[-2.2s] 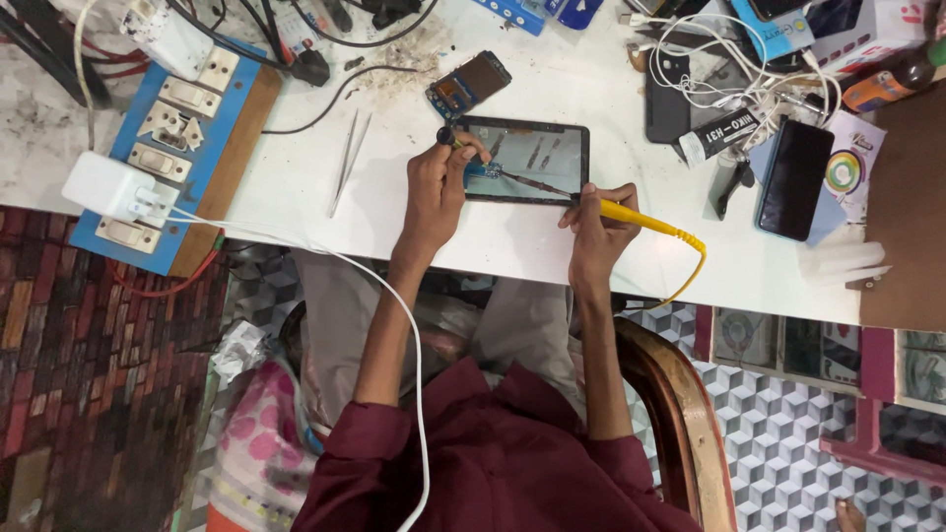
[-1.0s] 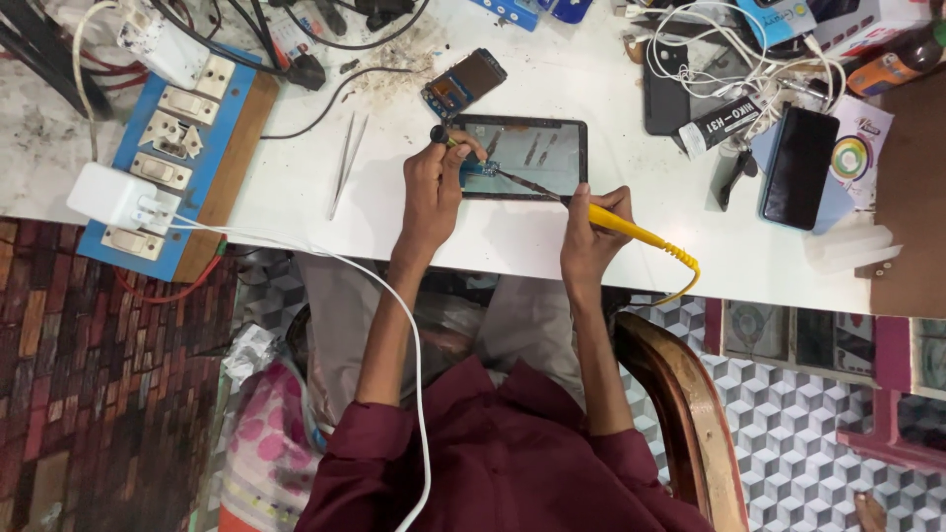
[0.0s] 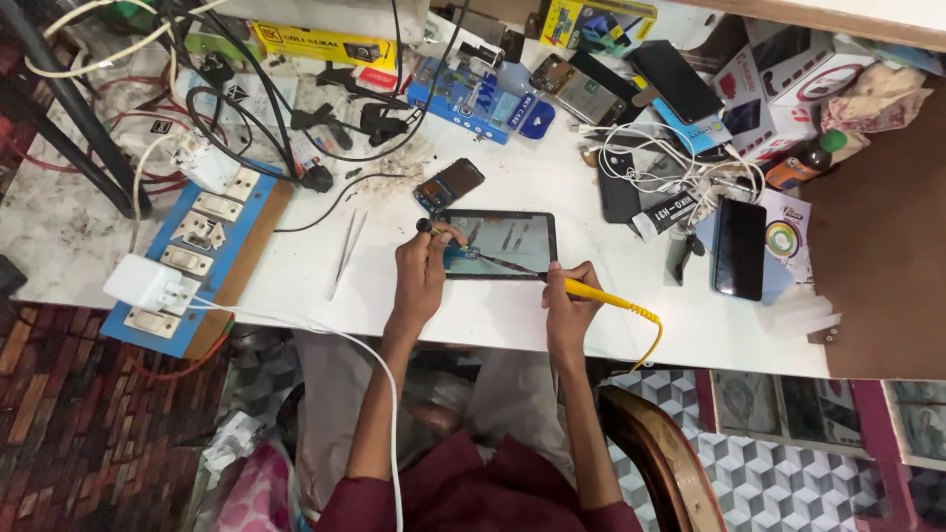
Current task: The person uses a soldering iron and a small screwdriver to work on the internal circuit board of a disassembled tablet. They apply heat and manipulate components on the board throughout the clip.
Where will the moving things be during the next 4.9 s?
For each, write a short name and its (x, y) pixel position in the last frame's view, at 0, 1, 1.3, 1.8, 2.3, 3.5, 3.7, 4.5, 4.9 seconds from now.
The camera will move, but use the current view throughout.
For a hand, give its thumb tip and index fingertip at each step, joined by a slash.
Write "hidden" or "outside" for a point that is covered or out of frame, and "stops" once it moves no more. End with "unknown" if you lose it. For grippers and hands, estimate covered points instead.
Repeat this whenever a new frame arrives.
yellow soldering iron: (572, 287) (569, 285) (571, 288) (577, 289) (603, 285) (600, 285) (606, 288) (609, 296) (596, 291)
small green and black screwdriver: (439, 235) (442, 236) (444, 235) (445, 236) (388, 267) (431, 219) (479, 228) (452, 188) (407, 211)
blue circuit board: (452, 254) (452, 254) (452, 254) (452, 254) (452, 254) (435, 240) (469, 244) stops
left hand: (444, 229)/(457, 240) (448, 233)/(460, 240) (451, 230)/(462, 239) (452, 231)/(463, 238) (390, 257)/(412, 256) (415, 235)/(427, 221) (464, 239)/(478, 226) (466, 180)/(465, 198) (399, 187)/(412, 196)
right hand: (554, 263)/(560, 284) (550, 267)/(560, 273) (552, 267)/(563, 283) (560, 263)/(568, 284) (594, 263)/(592, 278) (592, 263)/(590, 278) (598, 265)/(596, 281) (614, 274)/(600, 294) (588, 267)/(585, 287)

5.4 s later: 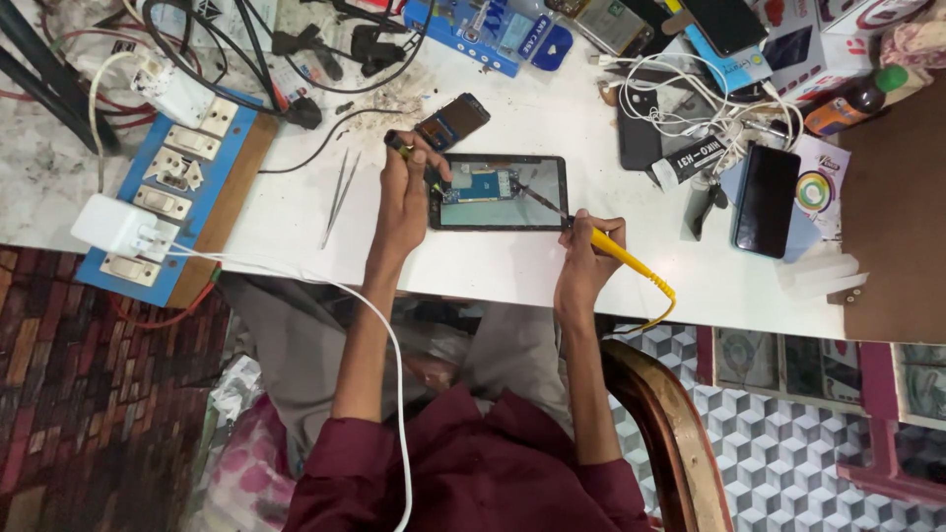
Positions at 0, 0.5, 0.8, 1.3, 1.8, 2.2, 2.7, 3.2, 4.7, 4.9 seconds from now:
yellow soldering iron: (599, 238) (596, 243) (586, 226) (599, 235) (594, 241) (585, 227) (597, 230) (587, 225) (579, 231) (587, 236)
small green and black screwdriver: (415, 161) (413, 169) (407, 177) (401, 183) (404, 186) stops
left hand: (418, 147)/(431, 153) (416, 158)/(428, 153) (413, 168)/(423, 163) (400, 172)/(412, 163) (412, 174)/(421, 167) (414, 176)/(422, 169) stops
right hand: (582, 213)/(587, 229) (580, 217)/(590, 237) (575, 219)/(579, 215) (597, 219)/(584, 222) (583, 216)/(583, 232) (573, 218)/(576, 210) (586, 212)/(584, 224) (585, 212)/(579, 210) (560, 207)/(573, 227) (571, 206)/(577, 229)

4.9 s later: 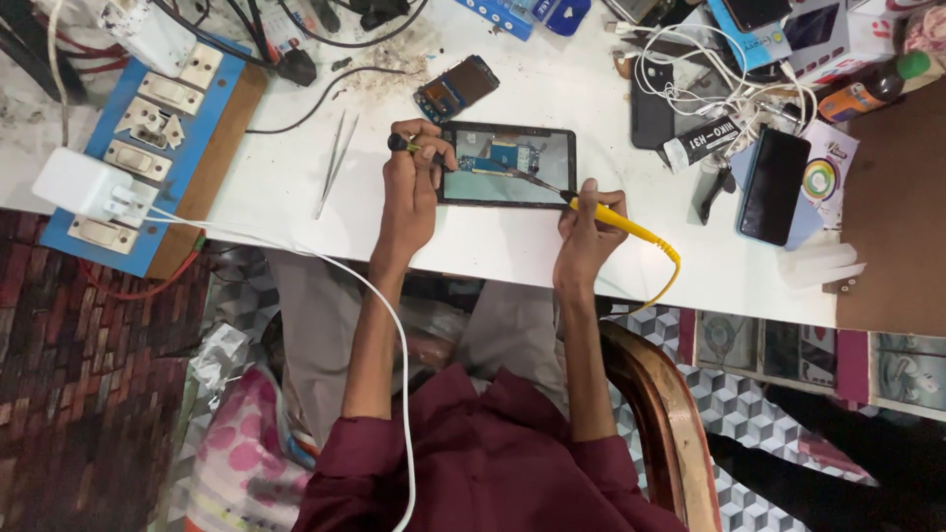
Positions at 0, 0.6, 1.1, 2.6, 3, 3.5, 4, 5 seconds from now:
yellow soldering iron: (600, 213) (598, 210) (598, 210) (540, 80) (578, 110) (617, 154) (625, 179) (605, 193)
right hand: (586, 181)/(590, 206) (584, 183)/(587, 203) (582, 184)/(589, 204) (510, 87)/(534, 84) (562, 92)/(585, 91) (600, 131)/(603, 152) (620, 167)/(621, 158) (585, 176)/(587, 185)

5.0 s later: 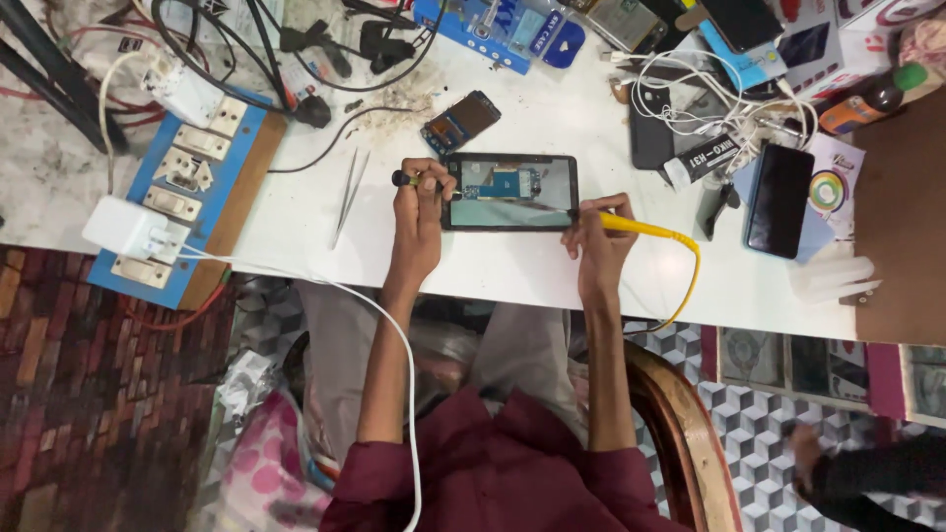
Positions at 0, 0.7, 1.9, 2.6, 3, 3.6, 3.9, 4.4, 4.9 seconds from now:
small green and black screwdriver: (421, 183) (420, 185) (421, 185) (420, 186) (421, 187) (418, 179) (421, 178) (430, 179) (465, 182)
left hand: (427, 175)/(443, 178) (429, 175)/(445, 182) (429, 175)/(444, 180) (430, 176)/(445, 181) (428, 177)/(445, 181) (424, 170)/(441, 168) (431, 167)/(437, 154) (438, 186)/(414, 136) (468, 178)/(454, 144)

